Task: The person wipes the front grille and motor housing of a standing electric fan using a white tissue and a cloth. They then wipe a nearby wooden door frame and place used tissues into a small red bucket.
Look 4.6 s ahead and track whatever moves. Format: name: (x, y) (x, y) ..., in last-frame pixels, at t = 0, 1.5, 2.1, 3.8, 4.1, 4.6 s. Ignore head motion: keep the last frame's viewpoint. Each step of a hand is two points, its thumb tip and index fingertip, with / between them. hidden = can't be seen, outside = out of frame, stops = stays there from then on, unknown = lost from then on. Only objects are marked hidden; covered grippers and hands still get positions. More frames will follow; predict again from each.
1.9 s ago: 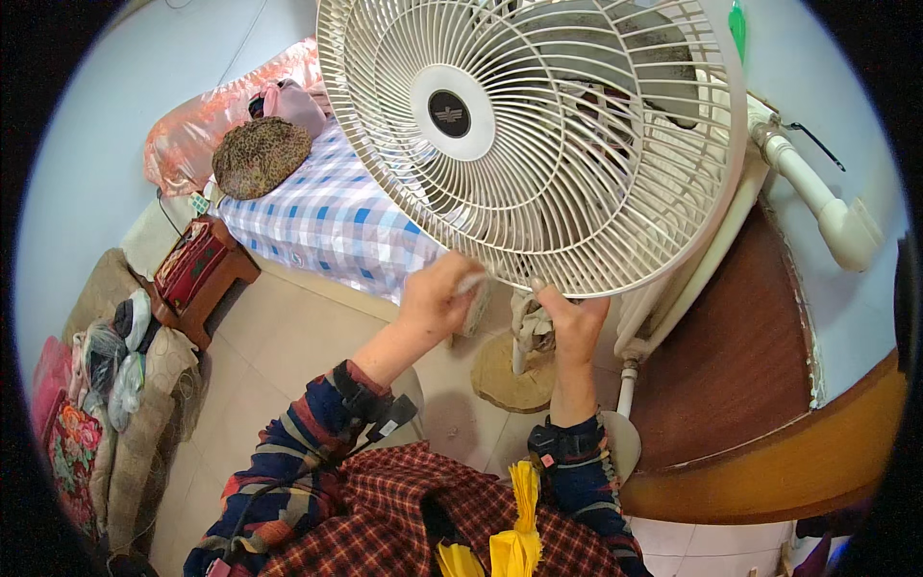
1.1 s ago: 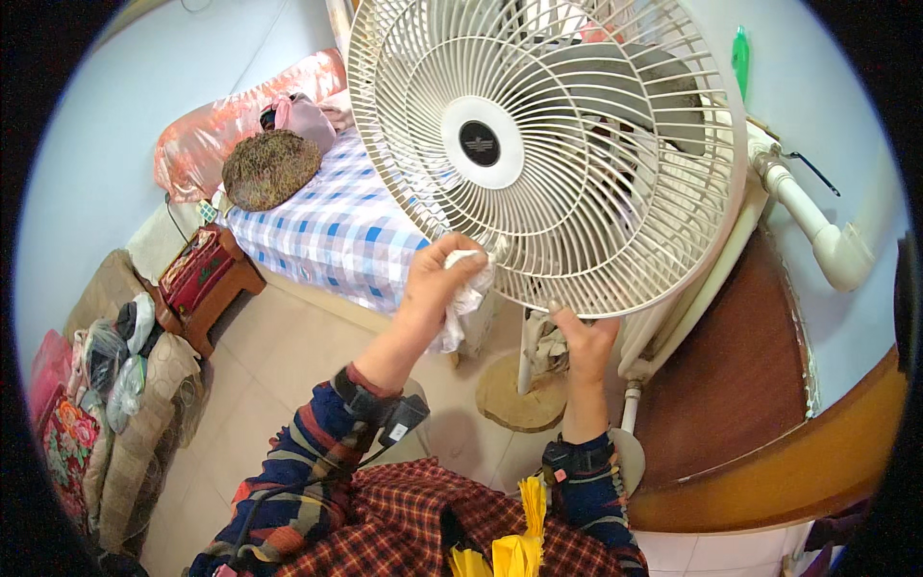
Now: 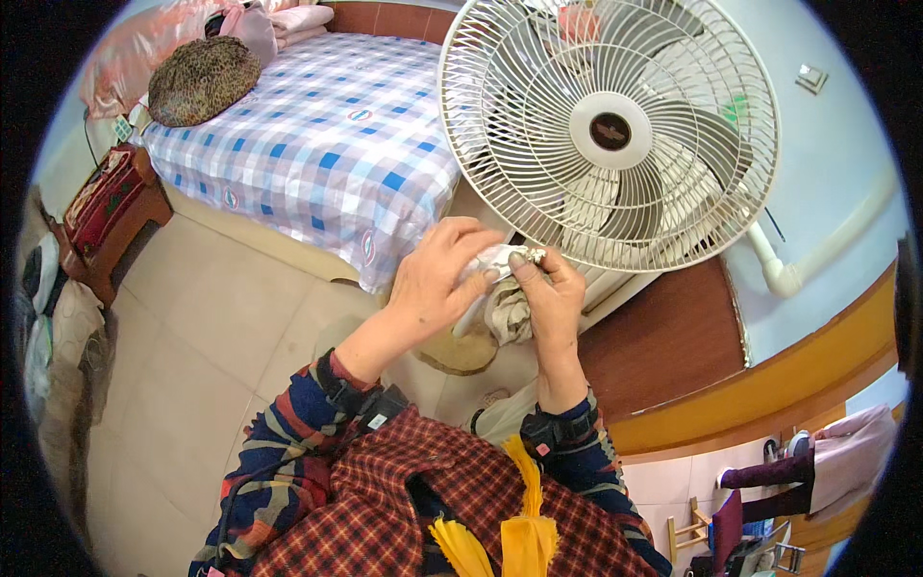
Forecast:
white standing electric fan: (609, 133) (585, 131) stops
white tissue: (495, 265) (542, 100) (561, 92) (586, 90) (584, 84) (586, 83)
beige cloth: (509, 312) (600, 304) (590, 304) stops
left hand: (487, 268)/(491, 235) (614, 13)/(609, 8) (633, 23)/(619, 17) (643, 27)/(644, 20) (646, 18)/(641, 11) (650, 26)/(657, 10)
right hand: (513, 259)/(513, 262) (637, 270)/(651, 239) (618, 264)/(630, 240) (614, 268)/(635, 245) stops

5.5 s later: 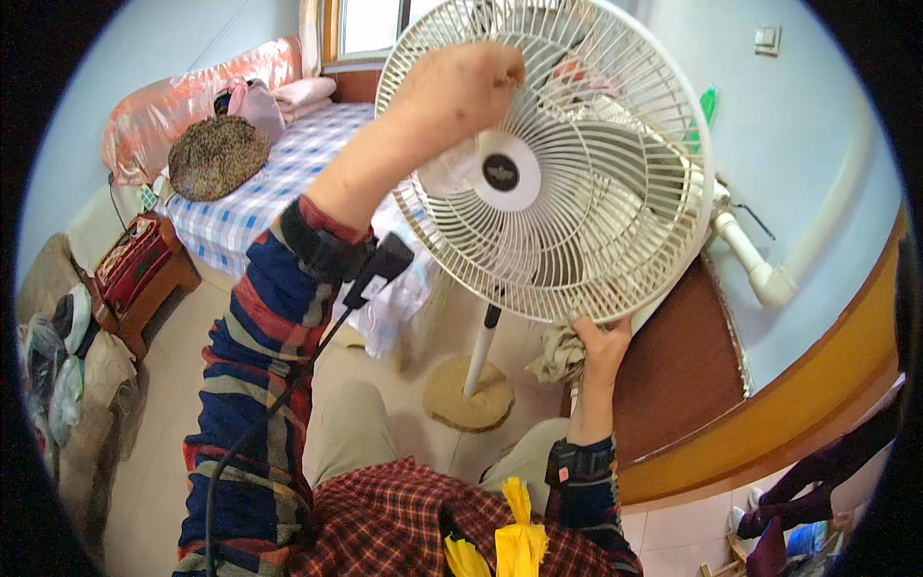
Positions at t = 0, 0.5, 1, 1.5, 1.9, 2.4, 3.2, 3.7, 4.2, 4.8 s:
white tissue: (450, 169) (460, 173) (441, 168) (452, 172) (459, 173) (466, 152) (429, 185) (410, 263) (438, 335) (421, 375)
beige cloth: (558, 355) (558, 352) (556, 354) (560, 352) (557, 352) (558, 355) (557, 356) (558, 362) (467, 360) (457, 371)
left hand: (515, 81)/(513, 70) (510, 82)/(517, 75) (492, 76)/(497, 70) (501, 82)/(499, 71) (490, 91)/(496, 75) (487, 62)/(486, 50) (495, 115)/(501, 101) (425, 173)/(437, 161) (450, 262)/(460, 239) (434, 302)/(432, 294)
right hand: (576, 315)/(601, 287) (574, 314)/(602, 284) (574, 318)/(603, 288) (576, 316)/(600, 287) (578, 316)/(604, 285) (577, 319)/(604, 288) (579, 320)/(607, 287) (586, 323)/(605, 297) (449, 307)/(446, 289) (428, 326)/(421, 309)

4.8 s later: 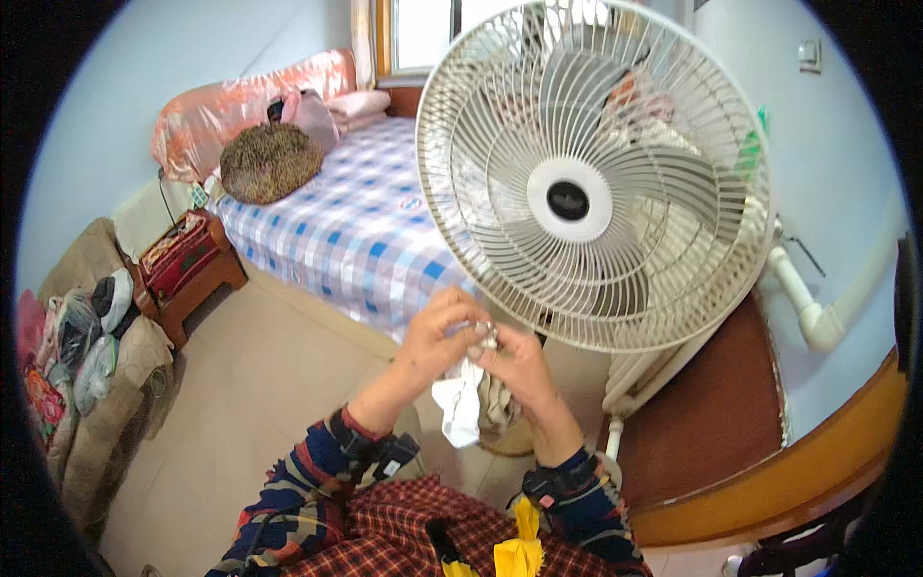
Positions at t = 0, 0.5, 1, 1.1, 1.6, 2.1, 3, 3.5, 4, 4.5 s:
white tissue: (459, 401) (521, 431) (551, 371) stops
beige cloth: (496, 400) (549, 440) (572, 390) stops
thin cleaning stick: hidden (425, 216) (508, 116) (512, 123) (486, 88) (487, 82) (483, 141) (475, 102) (461, 88) (482, 138)
left hand: (478, 329)/(477, 321) (411, 193)/(419, 194) (497, 97)/(502, 83) (504, 123)/(512, 104) (488, 90)/(481, 80) (486, 89)/(482, 69) (484, 110)/(481, 122) (468, 92)/(463, 104) (461, 88)/(458, 101) (482, 119)/(474, 134)
right hand: (470, 352)/(466, 334) (536, 401)/(536, 385) (583, 349)/(593, 335) (588, 349)/(598, 333) (584, 346)/(613, 320) (581, 350)/(610, 318) (580, 354)/(601, 330) stops

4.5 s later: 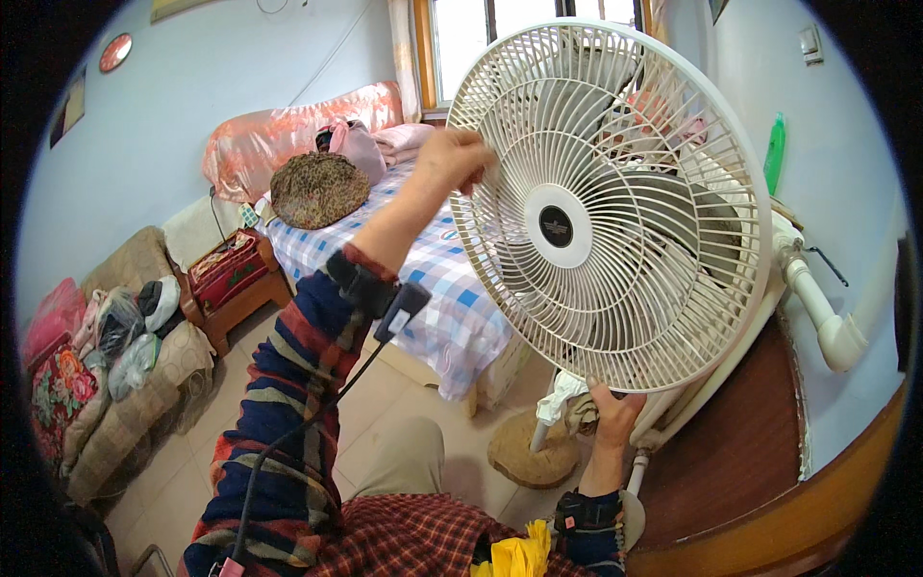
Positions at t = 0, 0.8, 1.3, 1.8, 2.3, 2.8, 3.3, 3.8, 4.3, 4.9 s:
thin cleaning stick: (493, 170) (470, 157) (469, 163) (463, 164) (473, 176) (510, 213) (497, 222) (499, 214) (518, 221) (501, 229)
left hand: (492, 152)/(485, 166) (467, 151)/(465, 167) (474, 160)/(472, 174) (466, 166)/(461, 166) (471, 173)/(466, 166) (503, 213)/(503, 203) (489, 189)/(484, 181) (499, 199)/(495, 192) (507, 216)/(505, 213) (495, 224)/(495, 215)

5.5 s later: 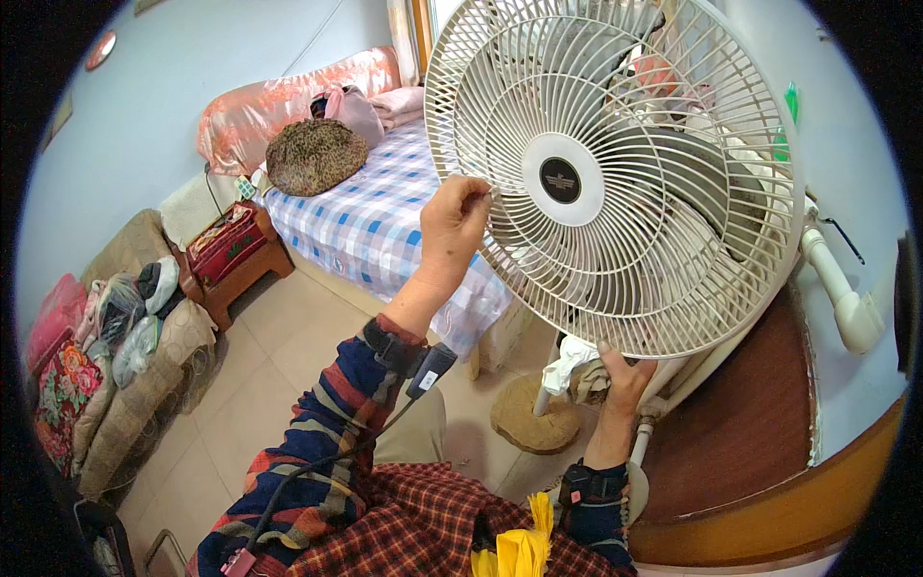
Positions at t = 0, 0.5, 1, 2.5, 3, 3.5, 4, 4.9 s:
thin cleaning stick: (492, 201) (499, 220) (516, 228) (564, 191) (564, 165) (655, 143) (655, 133) (655, 117)
left hand: (487, 202)/(484, 193) (494, 220)/(492, 212) (511, 224)/(509, 215) (551, 209)/(547, 199) (550, 169)/(550, 159) (644, 147)/(652, 141) (657, 17)/(660, 12) (656, 123)/(662, 114)
right hand: (604, 345)/(637, 315) (601, 348)/(644, 310) (603, 347)/(641, 316) (599, 345)/(630, 318) (594, 345)/(616, 326) (593, 340)/(612, 319) stops

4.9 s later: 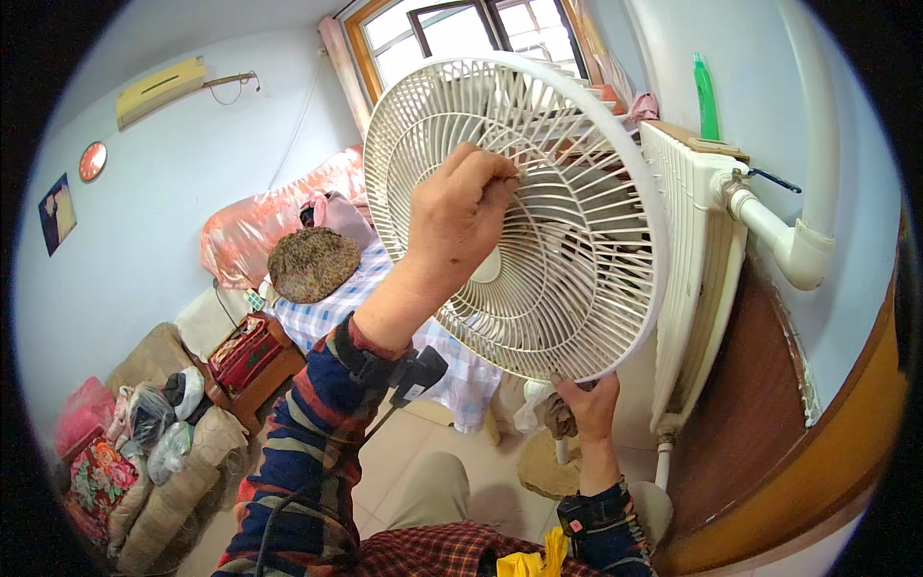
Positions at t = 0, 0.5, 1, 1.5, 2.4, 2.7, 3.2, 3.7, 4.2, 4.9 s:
white standing electric fan: (512, 242) (502, 239) (505, 239) (513, 239) (511, 234) (509, 228) (509, 228) (517, 228) (498, 220) (501, 239)
thin cleaning stick: (515, 173) (530, 161) (537, 171) (534, 189) (553, 200) (562, 207) (551, 213) (540, 219) (601, 251) hidden
left hand: (518, 177)/(518, 168) (521, 179)/(520, 164) (528, 187)/(527, 173) (525, 203)/(525, 186) (537, 210)/(547, 197) (557, 214)/(568, 199) (556, 222)/(560, 214) (534, 228)/(539, 224) (574, 256)/(578, 253) (533, 322)/(539, 314)

